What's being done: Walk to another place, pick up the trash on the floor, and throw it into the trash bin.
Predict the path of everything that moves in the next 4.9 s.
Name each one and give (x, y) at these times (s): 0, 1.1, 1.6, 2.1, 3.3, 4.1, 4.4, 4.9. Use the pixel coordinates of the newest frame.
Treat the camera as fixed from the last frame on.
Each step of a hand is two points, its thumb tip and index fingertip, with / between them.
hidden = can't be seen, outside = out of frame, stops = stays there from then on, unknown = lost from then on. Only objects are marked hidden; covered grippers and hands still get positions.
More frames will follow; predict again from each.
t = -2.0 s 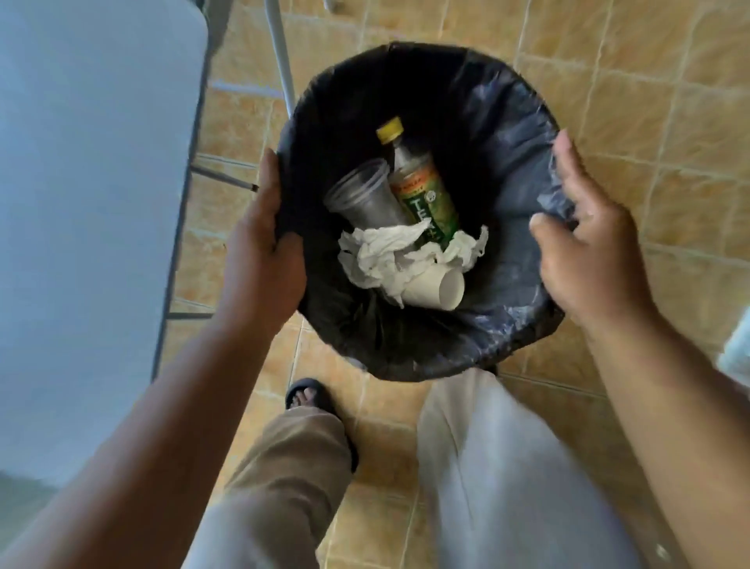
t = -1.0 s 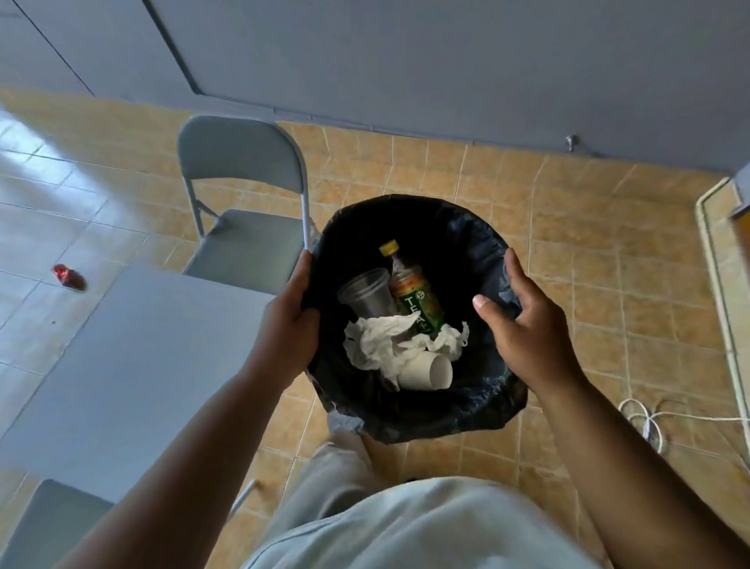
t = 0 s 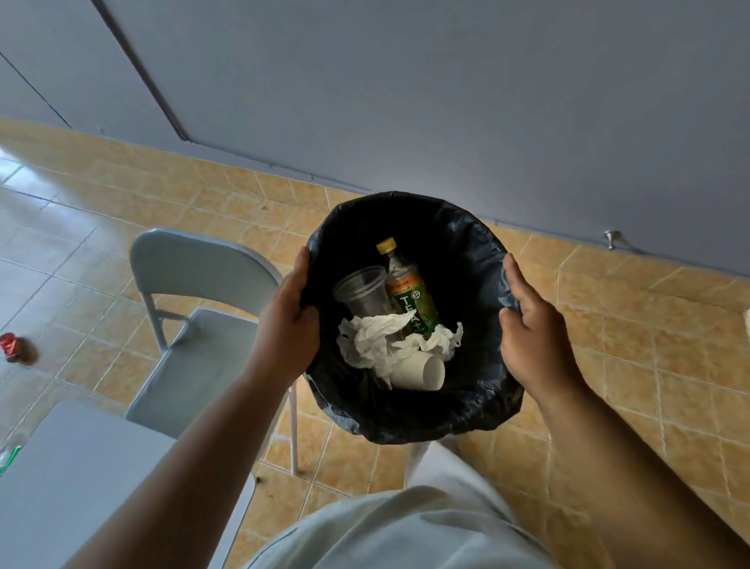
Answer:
trash bin with black liner: (410, 317) (317, 94) (222, 63) (127, 65) outside outside outside outside
left hand: (306, 316)/(303, 251) (246, 110)/(230, 70) (163, 72)/(133, 47) (90, 97)/(38, 77) outside outside outside (22, 400)/(0, 426)
right hand: (509, 310)/(511, 254) (370, 57)/(354, 26) (256, 24)/(230, 1) (137, 23)/(102, 9) outside outside outside outside

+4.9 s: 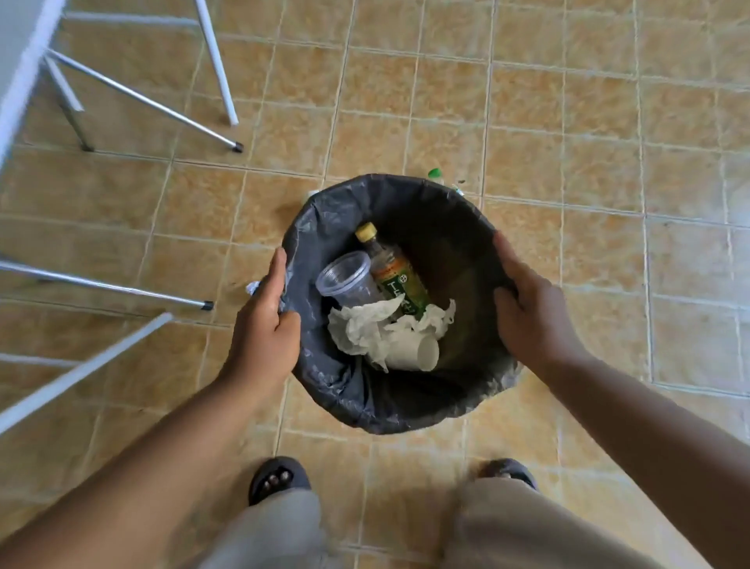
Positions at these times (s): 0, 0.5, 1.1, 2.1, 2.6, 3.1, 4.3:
trash bin with black liner: (398, 303) (376, 239) (374, 227) (368, 234) stops
small crumpled paper ball: (252, 287) (252, 287) (252, 287) (252, 287) (265, 290) (235, 205) hidden
left hand: (283, 309)/(272, 246) (290, 239)/(283, 191) (286, 222)/(281, 178) (265, 205)/(269, 185) (258, 293)/(269, 286) (244, 213)/(237, 197) (398, 299)/(396, 246)
right hand: (508, 292)/(498, 234) (459, 232)/(449, 186) (454, 214)/(450, 171) (364, 323)/(356, 274) (363, 320)/(356, 274) (363, 320)/(355, 274) (425, 265)/(438, 213)

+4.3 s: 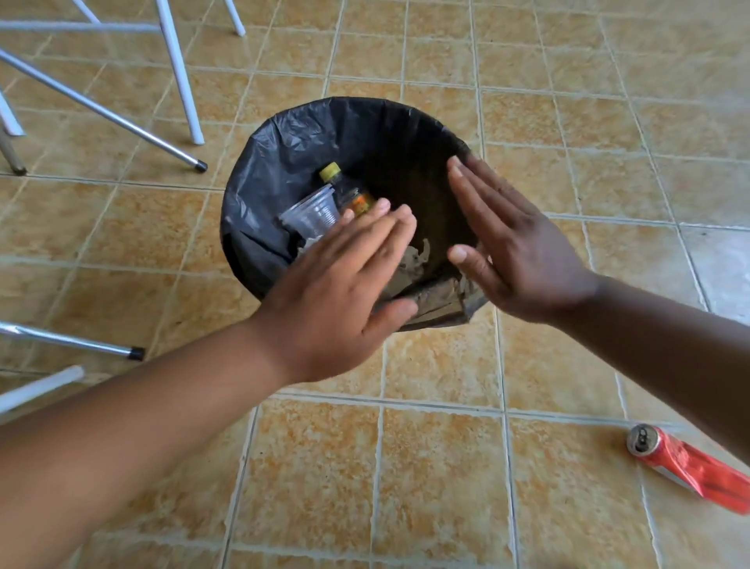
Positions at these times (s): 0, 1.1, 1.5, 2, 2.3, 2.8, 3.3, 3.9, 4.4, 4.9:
dented red soda can: (691, 466) (691, 466) (685, 454) (603, 120) (443, 204) (374, 235) stops
clear plastic bottle with green cap: hidden hidden hidden hidden hidden hidden hidden hidden (478, 94) (361, 188)
left hand: (411, 295)/(402, 214) (441, 356)/(444, 254) stops
right hand: (450, 241)/(461, 168) (601, 437)/(602, 374) (629, 431)/(628, 398) (653, 114)/(687, 81) (487, 230)/(521, 184) (467, 218)/(466, 199) (484, 216)/(490, 201) (490, 250)/(491, 220) (488, 148)/(502, 95) (433, 215)/(428, 203)

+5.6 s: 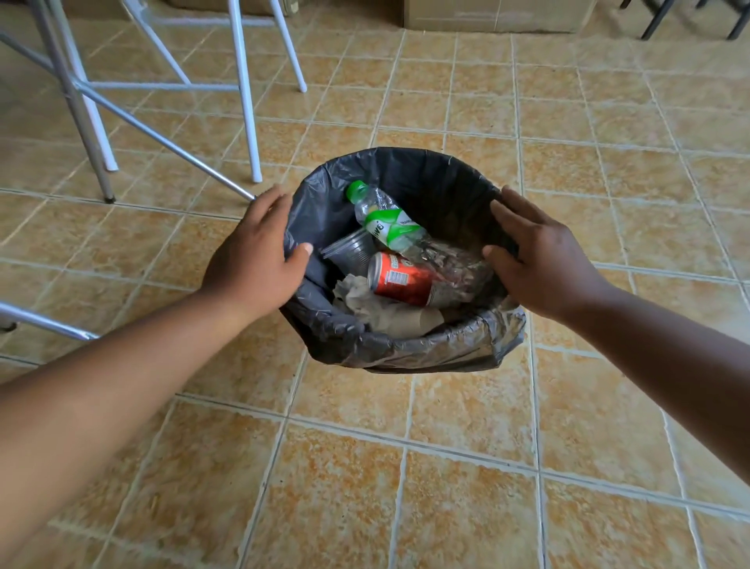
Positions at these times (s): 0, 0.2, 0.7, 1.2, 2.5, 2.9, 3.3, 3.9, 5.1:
trash bin with black liner: (401, 258) (399, 260) (502, 239) (628, 264) (452, 251) (425, 172) stops
dented red soda can: (408, 280) (408, 281) (488, 262) (597, 287) (451, 273) (429, 193) stops
clear plastic bottle with green cap: (404, 235) (404, 234) (489, 217) (606, 241) (447, 224) (428, 150) stops
white paper cup: hidden hidden (353, 267) (353, 267) (353, 267) (353, 267) (353, 267) (353, 267) (333, 261)
left hand: (306, 243)/(287, 194) (290, 246)/(286, 217) (391, 214)/(389, 195) (514, 231)/(510, 208) (392, 226)/(362, 186) (441, 284)/(410, 219) (414, 219)/(377, 166) (400, 175)/(369, 134) (343, 273)/(310, 268)
right hand: (490, 247)/(497, 200) (505, 251)/(501, 204) (614, 238)/(604, 198) outside (557, 235)/(579, 199) (502, 308)/(527, 228) (470, 246)/(499, 180) (454, 196)/(481, 141) (454, 192)/(474, 141)

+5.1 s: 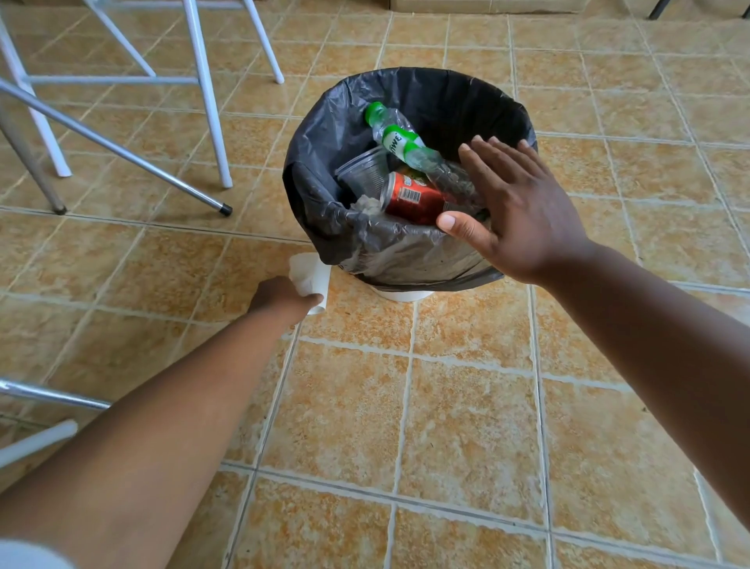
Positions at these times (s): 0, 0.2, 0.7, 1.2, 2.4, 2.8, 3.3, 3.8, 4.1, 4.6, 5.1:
trash bin with black liner: (408, 182) (408, 182) (408, 182) (408, 182) (408, 182) (408, 182) (408, 182) (408, 182) (408, 182) (418, 183) (450, 207)
dented red soda can: (415, 199) (415, 199) (415, 199) (415, 199) (415, 199) (415, 199) (415, 199) (415, 199) (415, 199) (416, 206) (432, 301)
clear plastic bottle with green cap: (412, 150) (412, 150) (412, 150) (412, 150) (412, 150) (412, 150) (412, 150) (412, 150) (412, 150) (419, 157) (447, 209)
white paper cup: (309, 280) (305, 277) (283, 77) (376, 160) (376, 160) (376, 160) (376, 160) (376, 160) (376, 160) (362, 173) (261, 91)
green Sprite can: hidden hidden hidden hidden hidden (547, 227) (538, 43) (475, 141) (481, 146) (480, 158) (596, 182)
left hand: (321, 294)/(284, 288) (313, 296)/(282, 292) (287, 131)/(260, 115) (411, 185)/(370, 138) (430, 198)/(408, 160) (433, 196)/(410, 156) (435, 196)/(406, 139) (434, 197)/(404, 141) (409, 164)/(389, 127) (312, 171)/(311, 154) (205, 206)/(195, 152)
right hand: (444, 212)/(469, 144) (445, 211)/(470, 142) (443, 211)/(472, 143) (444, 210)/(473, 141) (524, 250)/(523, 231) (551, 246)/(563, 223) (553, 93)/(580, 55) (475, 154)/(513, 99) (492, 153)/(527, 107) (540, 153)/(529, 134) (727, 141)/(700, 150)

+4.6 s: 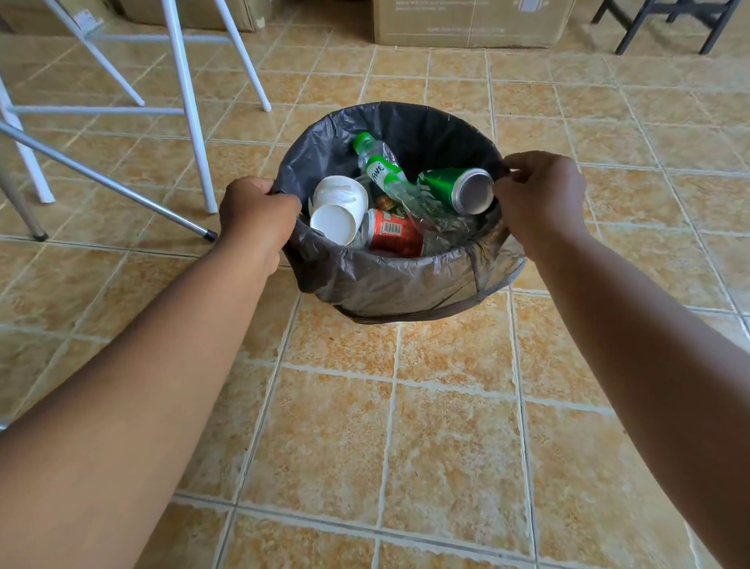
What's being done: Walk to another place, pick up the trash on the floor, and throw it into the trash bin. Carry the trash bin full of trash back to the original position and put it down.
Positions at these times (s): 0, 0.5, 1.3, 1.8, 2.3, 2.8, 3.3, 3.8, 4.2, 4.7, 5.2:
trash bin with black liner: (396, 214) (412, 246) hidden hidden hidden hidden hidden hidden outside outside outside
dented red soda can: (396, 233) (405, 338) hidden hidden hidden hidden hidden outside outside outside outside
clear plastic bottle with green cap: (398, 187) (417, 244) hidden hidden hidden hidden hidden outside outside outside outside
white paper cup: (337, 209) (202, 182) hidden hidden hidden hidden hidden hidden hidden outside outside
green Sprite can: (455, 190) (544, 232) hidden hidden hidden hidden hidden hidden outside outside outside
left hand: (292, 204)/(291, 187) (165, 264)/(161, 208) unknown
right hand: (510, 186)/(500, 168) (658, 197)/(638, 201) unknown

